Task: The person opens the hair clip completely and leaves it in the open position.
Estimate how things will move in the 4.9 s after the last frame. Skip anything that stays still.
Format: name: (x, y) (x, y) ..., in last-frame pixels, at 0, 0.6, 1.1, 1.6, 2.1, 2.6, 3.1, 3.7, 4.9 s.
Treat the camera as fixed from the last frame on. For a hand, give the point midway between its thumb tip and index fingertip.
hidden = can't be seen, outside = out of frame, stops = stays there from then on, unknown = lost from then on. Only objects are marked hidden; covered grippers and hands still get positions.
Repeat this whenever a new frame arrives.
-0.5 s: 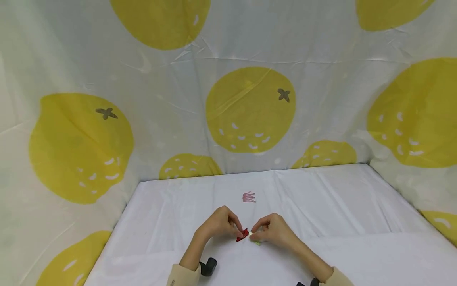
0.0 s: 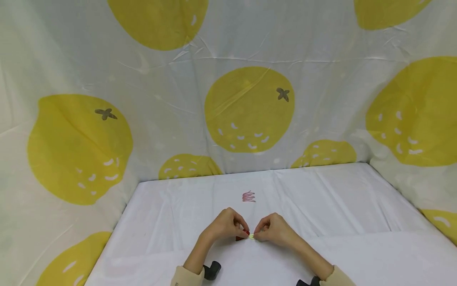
light green hair clip: (252, 236) (252, 234) (252, 223) (252, 216) (253, 214) stops
left hand: (243, 236) (246, 235) (243, 226) (242, 218) (243, 217) (247, 216) (245, 214) (245, 218) (243, 217)
right hand: (250, 237) (250, 233) (252, 224) (253, 219) (254, 214) stops

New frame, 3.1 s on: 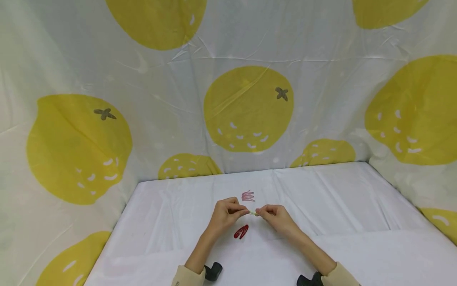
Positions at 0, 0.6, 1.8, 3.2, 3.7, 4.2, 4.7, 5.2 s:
light green hair clip: (252, 213) (251, 215) (251, 211) (248, 203) stops
red hair clip: (239, 230) (239, 230) (239, 230) (239, 230) (239, 230) (242, 231) (245, 223) (245, 217)
left hand: (244, 213) (244, 218) (242, 216) (237, 204) (234, 224) (235, 234) (239, 230) (241, 220)
right hand: (252, 214) (251, 216) (252, 214) (249, 206) (251, 217) (243, 233) (243, 225) (241, 227)

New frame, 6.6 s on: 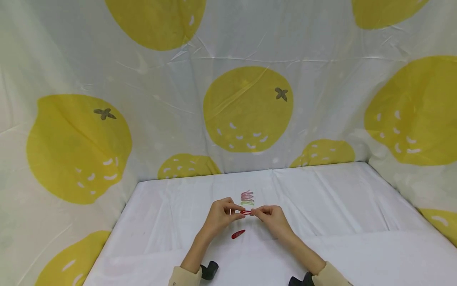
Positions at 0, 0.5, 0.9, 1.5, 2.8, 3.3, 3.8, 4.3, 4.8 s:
left hand: (241, 214) (238, 213) (238, 216) (239, 216) (239, 208) (236, 208) (229, 232) (230, 237) (231, 231)
right hand: (247, 214) (245, 213) (246, 216) (247, 215) (250, 210) (250, 209) (243, 222) (238, 236) (239, 233)

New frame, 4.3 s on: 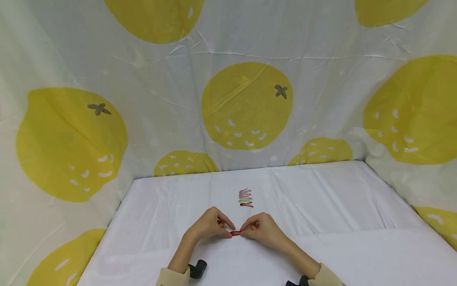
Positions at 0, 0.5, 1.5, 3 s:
red hair clip: (236, 233) (238, 228) (242, 218) (247, 210)
left hand: (228, 235) (229, 229) (233, 221) (237, 211)
right hand: (236, 234) (237, 232) (242, 221) (248, 213)

